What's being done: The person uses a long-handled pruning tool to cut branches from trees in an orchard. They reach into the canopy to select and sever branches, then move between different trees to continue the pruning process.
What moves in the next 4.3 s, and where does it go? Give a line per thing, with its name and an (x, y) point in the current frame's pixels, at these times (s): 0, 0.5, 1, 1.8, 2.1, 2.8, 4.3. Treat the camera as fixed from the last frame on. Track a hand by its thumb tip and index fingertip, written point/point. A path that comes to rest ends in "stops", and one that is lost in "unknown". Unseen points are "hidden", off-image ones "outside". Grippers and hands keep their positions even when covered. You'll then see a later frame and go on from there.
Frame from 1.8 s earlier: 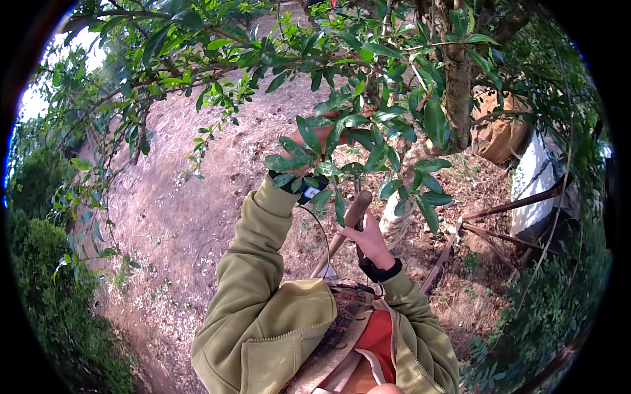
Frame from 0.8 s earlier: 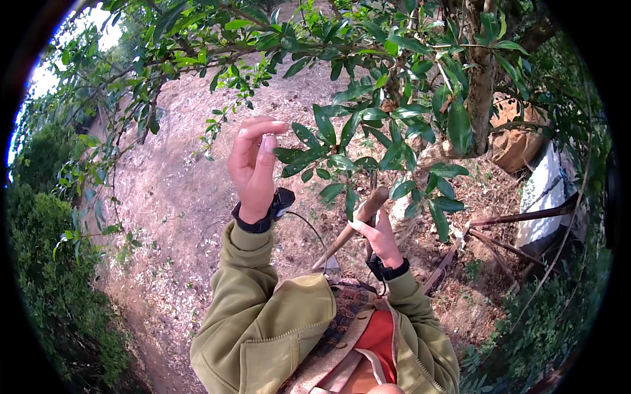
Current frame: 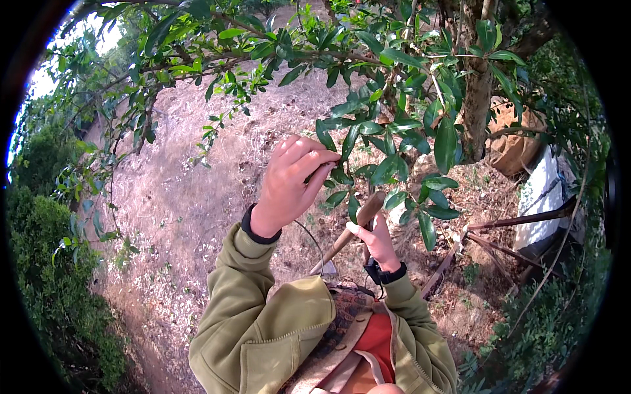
small dry brown leaf: hidden hidden hidden (303, 133) (260, 125) hidden hidden
left hand: (328, 163)/(336, 154) (331, 168)/(340, 160) (336, 170)/(346, 161) (283, 138)/(281, 131) (253, 137)/(244, 125) (308, 173)/(315, 163) (376, 140)/(388, 111)

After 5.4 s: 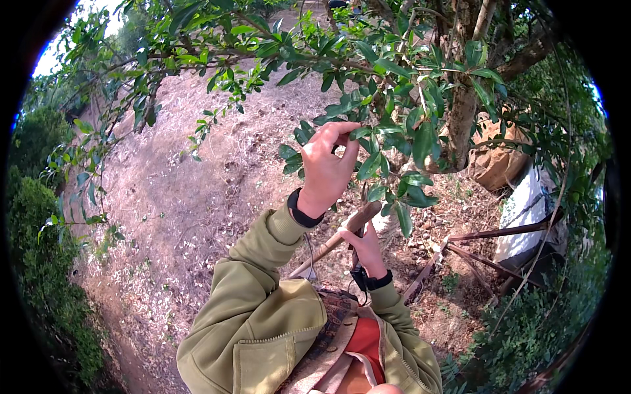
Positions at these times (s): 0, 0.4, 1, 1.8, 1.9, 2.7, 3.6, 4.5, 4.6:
wooden-handled tool: (335, 240) (331, 243) (328, 241) (336, 237) (336, 237) (345, 240) (340, 250) (349, 255) (347, 260)
metal pruning shears: (361, 223) (359, 224) (358, 226) (365, 221) (366, 221) (375, 230) (360, 223) (503, 328) (509, 323)
left hand: (354, 138)/(355, 125) (326, 157)/(327, 147) (274, 165)/(273, 155) (285, 112)/(292, 107) (292, 106)/(300, 102) (371, 109)/(392, 101) (373, 206)/(382, 205) (391, 230)/(397, 221) (396, 236)/(397, 227)
right hand: (342, 231)/(353, 213) (342, 231)/(349, 219) (340, 227)/(348, 217) (347, 224)/(357, 213) (348, 225)/(358, 213) (358, 225)/(367, 215) (341, 227)/(354, 222) (502, 313)/(523, 326) (506, 311)/(521, 317)

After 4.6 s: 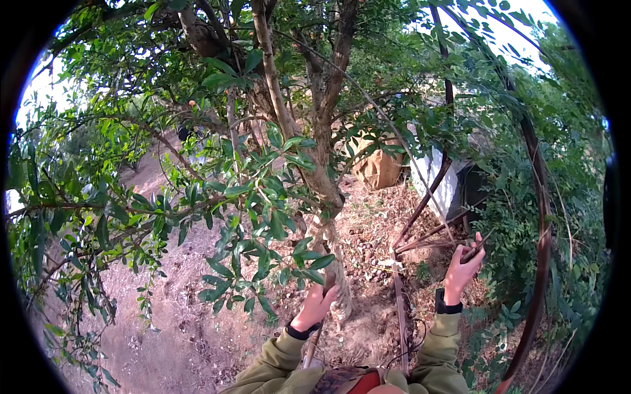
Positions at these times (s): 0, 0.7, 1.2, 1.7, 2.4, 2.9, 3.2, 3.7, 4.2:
wooden-handled tool: (317, 330) (322, 343) (327, 335) (347, 330) (322, 331) (316, 325) (319, 326) (322, 322) (327, 319)
metal pruning shears: (473, 250) (380, 291) (373, 303) (429, 322) (420, 317) (437, 283) (424, 286) (446, 272) (452, 276)
long thin bare branch: (380, 111) (337, 174) (335, 183) (423, 163) stops
left hand: (335, 287)/(331, 281) (342, 296)/(334, 291) (339, 292)/(336, 285) (373, 298)/(373, 294) (342, 297)/(340, 294) (330, 296)/(328, 293) (333, 296)/(331, 295) (336, 293)/(334, 292) (341, 291)/(339, 290)
right hand: (462, 248)/(478, 237) (371, 301)/(377, 296) (364, 315)/(374, 307) (416, 326)/(438, 318) (427, 310)/(422, 300) (446, 271)/(436, 268) (426, 281)/(418, 277) (446, 268)/(440, 260) (451, 269)/(441, 273)

